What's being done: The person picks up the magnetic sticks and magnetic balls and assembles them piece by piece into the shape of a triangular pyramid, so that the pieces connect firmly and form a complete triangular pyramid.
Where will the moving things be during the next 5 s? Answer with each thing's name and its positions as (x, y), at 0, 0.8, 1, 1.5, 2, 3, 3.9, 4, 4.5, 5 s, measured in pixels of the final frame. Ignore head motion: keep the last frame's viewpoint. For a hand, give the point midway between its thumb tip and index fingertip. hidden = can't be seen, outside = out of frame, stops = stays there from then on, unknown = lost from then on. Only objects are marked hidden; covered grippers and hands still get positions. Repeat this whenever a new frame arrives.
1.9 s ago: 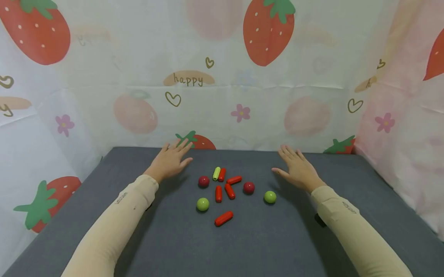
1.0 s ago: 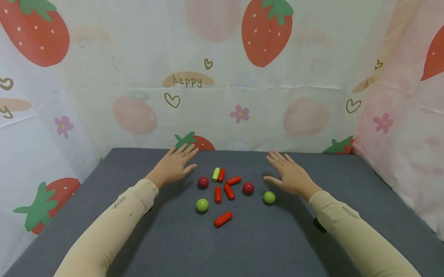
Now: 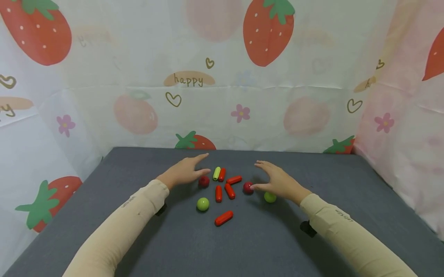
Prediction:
yellow-green magnetic stick: (216, 174) (216, 174) (216, 174) (216, 174) (217, 173) (215, 174) (215, 170) (216, 171) (218, 183) (220, 187)
red magnetic ball: (248, 188) (248, 188) (248, 188) (248, 188) (248, 188) (249, 187) (243, 181) (243, 181) (240, 183) (237, 183)
left hand: (208, 162) (210, 163) (211, 165) (214, 168) (215, 168) (213, 171) (213, 170) (213, 171) (215, 181) (217, 185)
right hand: (248, 173) (247, 175) (247, 176) (246, 179) (244, 182) (244, 181) (241, 174) (240, 174) (238, 177) (236, 177)

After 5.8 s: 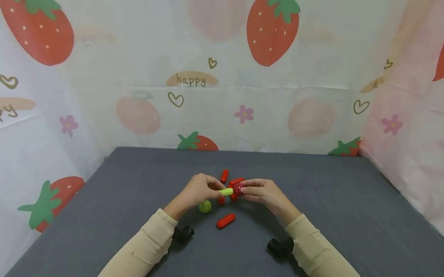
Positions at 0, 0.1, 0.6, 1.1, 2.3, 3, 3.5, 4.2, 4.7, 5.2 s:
red magnetic ball: (239, 189) (239, 191) (242, 191) (247, 189) (247, 190) (247, 190) (247, 190) (246, 191) (246, 192) (248, 200)
green magnetic ball: (205, 206) (205, 206) (205, 206) (205, 206) (205, 206) (209, 197) (211, 192) (215, 192) stops
left hand: (222, 189) (223, 190) (221, 190) (215, 191) (205, 200) (208, 191) (209, 187) (213, 187) stops
right hand: (237, 183) (237, 184) (238, 184) (243, 182) (244, 184) (243, 184) (243, 184) (242, 185) (241, 186) (238, 192)

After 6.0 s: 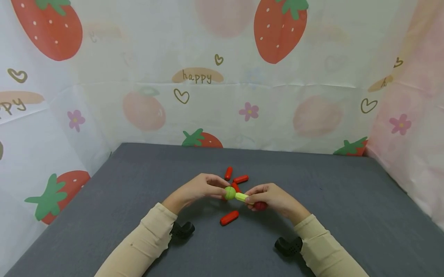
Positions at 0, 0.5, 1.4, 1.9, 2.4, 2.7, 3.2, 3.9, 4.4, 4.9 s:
yellow-green magnetic stick: (243, 198) (246, 193) (247, 192) (247, 192) (247, 192) (247, 193) (246, 195) (251, 205) (252, 207) (253, 209)
red magnetic ball: (260, 205) (263, 202) (263, 201) (264, 200) (263, 201) (263, 202) (261, 206) (263, 216) (265, 218) (266, 219)
green magnetic ball: (229, 193) (234, 187) (234, 186) (235, 186) (234, 185) (234, 185) (234, 187) (238, 194) (239, 195) (239, 197)
red magnetic stick: (230, 218) (230, 218) (229, 218) (223, 202) (222, 198) (222, 197) (222, 196) (224, 202) (226, 205) (226, 206)
left hand: (225, 187) (225, 200) (228, 213) (222, 196) (222, 192) (220, 190) (220, 190) (223, 195) (224, 197) (225, 199)

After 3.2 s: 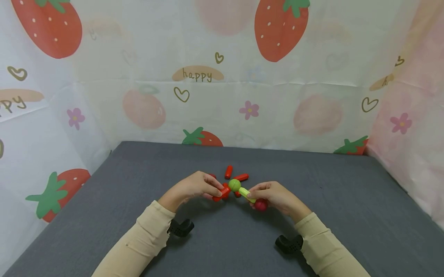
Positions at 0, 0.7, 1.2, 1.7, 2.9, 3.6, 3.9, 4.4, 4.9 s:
yellow-green magnetic stick: (246, 194) (251, 204) (252, 206) (253, 207) (256, 205) (256, 206) (256, 205) (256, 206) (254, 209)
red magnetic ball: (261, 205) (263, 215) (265, 217) (266, 218) (268, 216) (269, 216) (269, 215) (269, 217) (267, 220)
green magnetic ball: (234, 185) (237, 192) (239, 194) (239, 196) (243, 192) (243, 193) (243, 193) (243, 195) (241, 197)
red magnetic stick: (222, 195) (224, 201) (226, 203) (226, 205) (230, 201) (230, 202) (230, 201) (230, 203) (228, 205)
red magnetic ball: (212, 176) (212, 176) (212, 176) (212, 176) (210, 181) (205, 199) (208, 205) (212, 210) (214, 213)
left hand: (220, 189) (223, 194) (224, 196) (225, 197) (210, 177) (207, 193) (207, 198) (212, 203) (213, 205)

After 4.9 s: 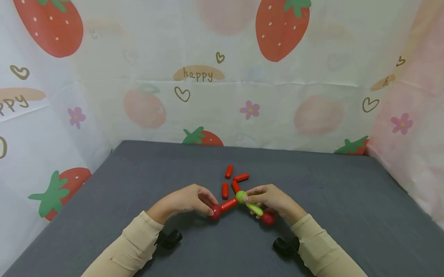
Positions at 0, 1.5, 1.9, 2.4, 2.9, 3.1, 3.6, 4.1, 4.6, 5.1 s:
red magnetic stick: (225, 191) (225, 191) (226, 191) (221, 192) (233, 204) (239, 214) (247, 223) (248, 222) (246, 222) (245, 223)
left hand: (213, 205) (221, 188) (226, 188) (220, 189) (228, 202) (234, 211) (241, 219) (241, 216) (212, 206) (214, 212)
right hand: (240, 193) (253, 206) (255, 207) stops

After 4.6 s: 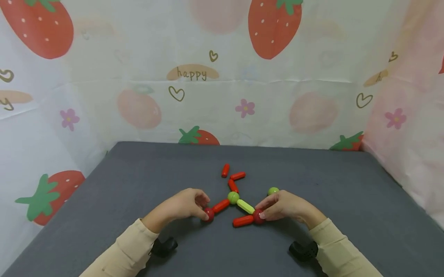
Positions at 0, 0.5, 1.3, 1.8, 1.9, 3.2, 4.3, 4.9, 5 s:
yellow-green magnetic stick: (246, 206) (244, 207) (242, 208) (242, 208) (241, 208) (234, 208) (227, 198) stops
red magnetic ball: (259, 216) (257, 218) (254, 221) (253, 221) (253, 221) (244, 221) (237, 210) stops
green magnetic ball: (233, 198) (233, 197) (232, 197) (232, 197) (232, 197) (225, 197) (219, 188) stops
red magnetic stick: (221, 206) (222, 207) (224, 209) (224, 209) (224, 209) (218, 209) (212, 199) stops
red magnetic ball: (208, 215) (210, 217) (215, 222) (217, 223) (216, 223) (211, 224) (205, 213) stops
red magnetic stick: (243, 221) (241, 221) (237, 223) (235, 223) (235, 223) (228, 223) (221, 212) stops
left hand: (208, 206) (210, 211) (214, 216) (215, 218) (215, 217) (209, 212) (206, 202) stops
right hand: (252, 206) (251, 208) (247, 211) (246, 211) (246, 212) (237, 212) (232, 185) stops

